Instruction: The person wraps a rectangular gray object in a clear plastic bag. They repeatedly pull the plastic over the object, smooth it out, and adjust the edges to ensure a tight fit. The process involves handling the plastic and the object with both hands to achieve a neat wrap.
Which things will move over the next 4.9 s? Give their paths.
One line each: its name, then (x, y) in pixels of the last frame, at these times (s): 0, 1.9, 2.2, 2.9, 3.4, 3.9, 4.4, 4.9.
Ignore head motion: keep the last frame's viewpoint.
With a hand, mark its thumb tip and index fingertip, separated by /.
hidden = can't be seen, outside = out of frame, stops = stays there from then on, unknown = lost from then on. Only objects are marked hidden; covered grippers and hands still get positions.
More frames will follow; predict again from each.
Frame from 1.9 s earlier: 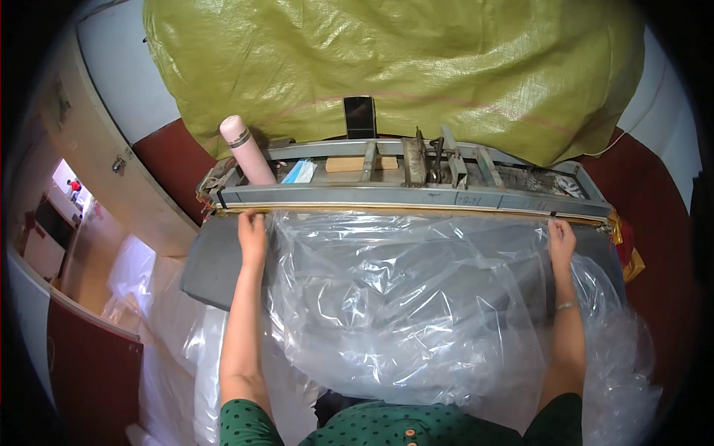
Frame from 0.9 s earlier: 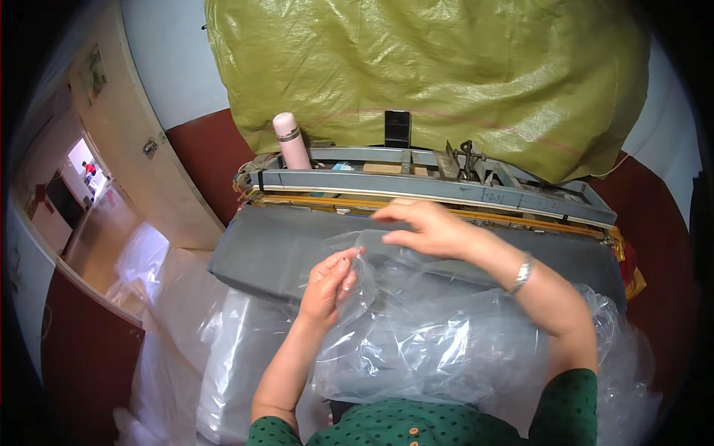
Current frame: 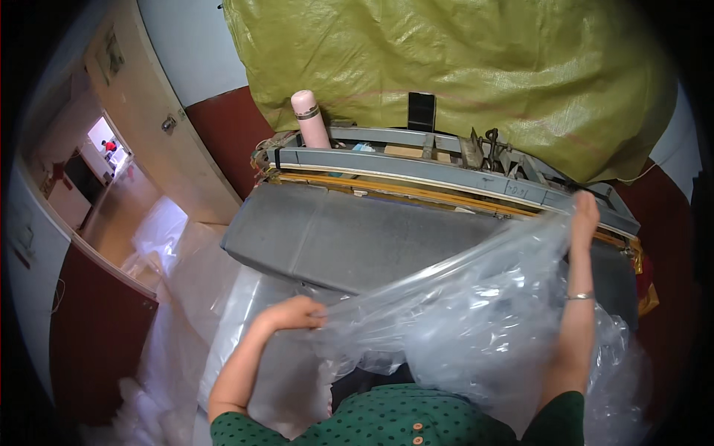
clear plastic bag: (474, 312) (505, 340) (475, 332) (446, 330) (451, 305) (448, 314) (455, 316) (474, 301)
left hand: (321, 324)/(320, 318) (452, 390)/(457, 356) (306, 276)/(309, 282) (193, 252)/(194, 242) (322, 197)/(326, 188) (367, 255)/(367, 231) (373, 238)/(369, 232) (340, 181)/(341, 187)
right hand: (583, 194)/(578, 195) (628, 286)/(626, 291) (629, 287)/(627, 293) (628, 287)/(627, 293) (632, 290)/(630, 296) (631, 289)/(630, 296) (639, 295)/(639, 295) (651, 271)/(648, 272)

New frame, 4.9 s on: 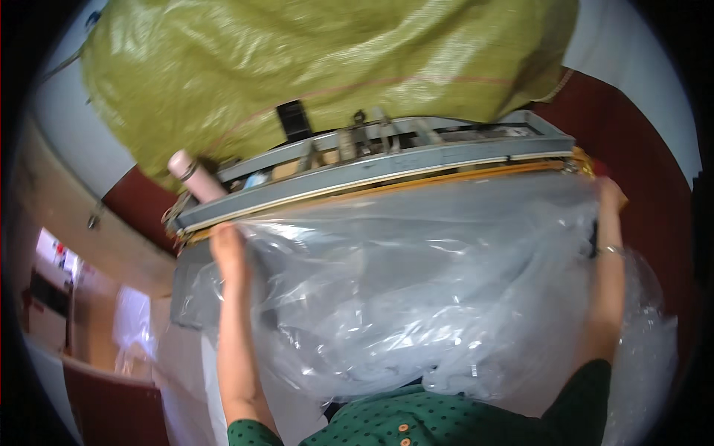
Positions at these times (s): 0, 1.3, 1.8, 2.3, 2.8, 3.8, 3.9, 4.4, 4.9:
clear plastic bag: (413, 290) (384, 284) (336, 308) (381, 307) (366, 302) (388, 313) (391, 312) (399, 303) (380, 282)
left hand: (238, 226)/(242, 230) (235, 236)/(232, 235) (194, 304)/(192, 298) (312, 363)/(318, 364) (207, 305)/(206, 310) (298, 296)/(281, 266) (295, 288)/(281, 261) (266, 234)/(262, 232) (227, 229)/(230, 233)
right hand: (612, 177)/(610, 179) (536, 135)/(539, 130) (402, 217)/(406, 218) (513, 227)/(519, 231) (520, 226)/(526, 230) (566, 254)/(572, 259) (567, 257)/(573, 261) (569, 235)/(573, 241) (517, 168)/(518, 172)

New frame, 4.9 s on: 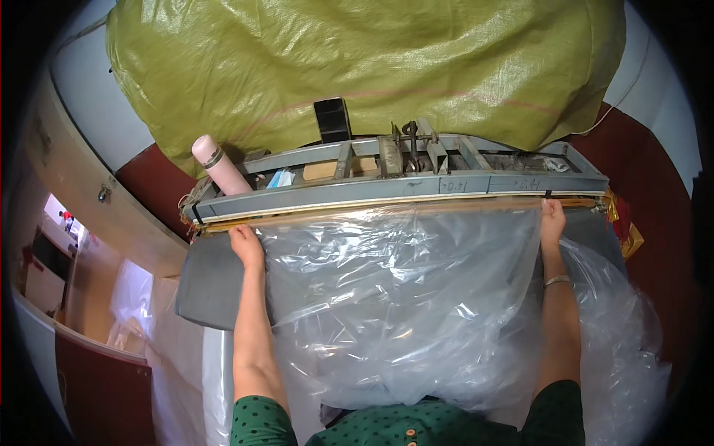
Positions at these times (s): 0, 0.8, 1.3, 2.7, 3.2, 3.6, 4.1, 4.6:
clear plastic bag: (402, 301) (398, 310) (427, 336) (394, 322) (368, 349) (373, 347) (450, 374) (450, 374)
clear plastic bag: hidden hidden hidden outside outside outside outside (190, 437)
left hand: (243, 225)/(245, 229) (247, 249)/(242, 249) (329, 279)/(325, 273) (295, 436)/(302, 437) outside outside (148, 392)/(148, 389) (68, 331)/(67, 330)
right hand: (546, 201)/(546, 205) (545, 206)/(545, 211) (568, 342)/(571, 344) (462, 51)/(457, 49) (307, 205)/(315, 212) (324, 201)/(330, 208) (237, 383)/(214, 353) (302, 402)/(302, 396)

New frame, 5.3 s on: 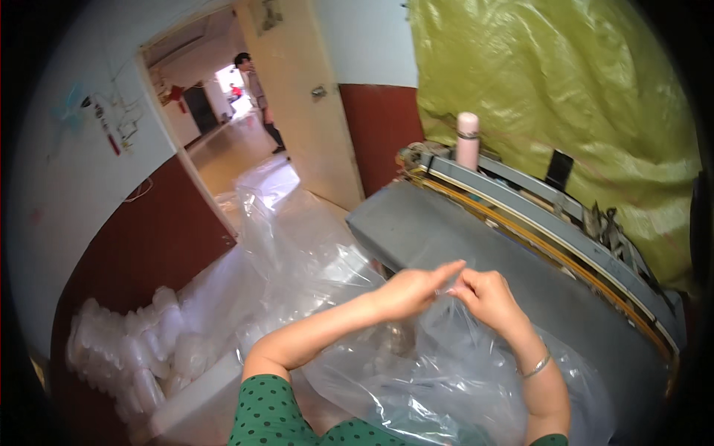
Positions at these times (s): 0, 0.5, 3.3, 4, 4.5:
clear plastic bag: (368, 329) (456, 335) (469, 322) (481, 379) (538, 362)
left hand: (437, 293)/(458, 263) (431, 238)/(437, 248) (405, 214)/(399, 204) (451, 358)/(448, 361) (435, 289)/(442, 300)
right hand: (458, 288)/(466, 285) (490, 278)/(488, 278) unknown

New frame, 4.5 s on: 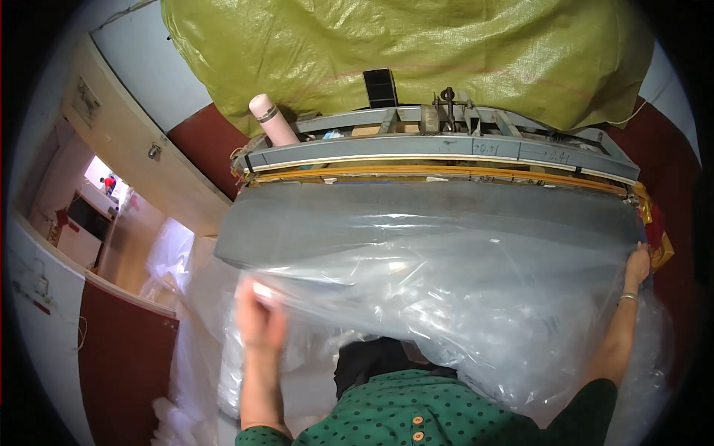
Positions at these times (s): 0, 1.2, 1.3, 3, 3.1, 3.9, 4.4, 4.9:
clear plastic bag: (435, 295) (430, 292) (426, 294) (464, 284) (463, 282) (474, 266) (472, 250) (468, 249)
left hand: (269, 291)/(281, 297) (253, 231)/(251, 223) (270, 252)/(268, 241) (273, 189)/(276, 194) (274, 190)/(277, 195) (273, 192)/(274, 196) (281, 178)/(282, 184) (277, 181)/(276, 185)
right hand: (642, 242)/(643, 248) (642, 243)/(643, 247) (641, 241)/(642, 244) (624, 207)/(623, 208) (621, 206)/(620, 208) (613, 187)/(608, 194) (613, 184)/(613, 190) (612, 191)/(616, 196)

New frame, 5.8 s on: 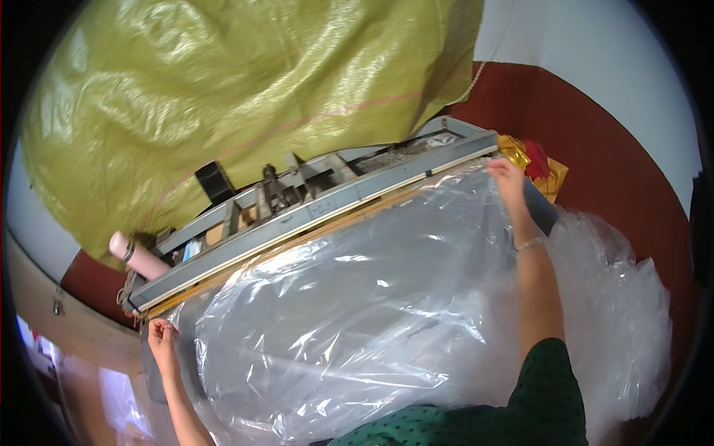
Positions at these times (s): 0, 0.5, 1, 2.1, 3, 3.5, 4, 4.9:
clear plastic bag: (357, 318) (294, 376) (321, 370) (385, 334) (371, 367) (355, 364) (344, 353) (358, 342)
left hand: (168, 324)/(166, 324) (160, 366)/(157, 367) (221, 406)/(222, 405) (147, 355)/(139, 354) outside/(145, 424) (138, 441)/(135, 431) (206, 387)/(205, 376) (222, 322)/(214, 318)
right hand: (490, 169)/(490, 165) (258, 260)/(249, 243) (300, 277)/(307, 272) (530, 190)/(535, 195) (529, 191)/(532, 194) (532, 191)/(535, 192) (530, 190)/(534, 190) (545, 183)/(546, 186)

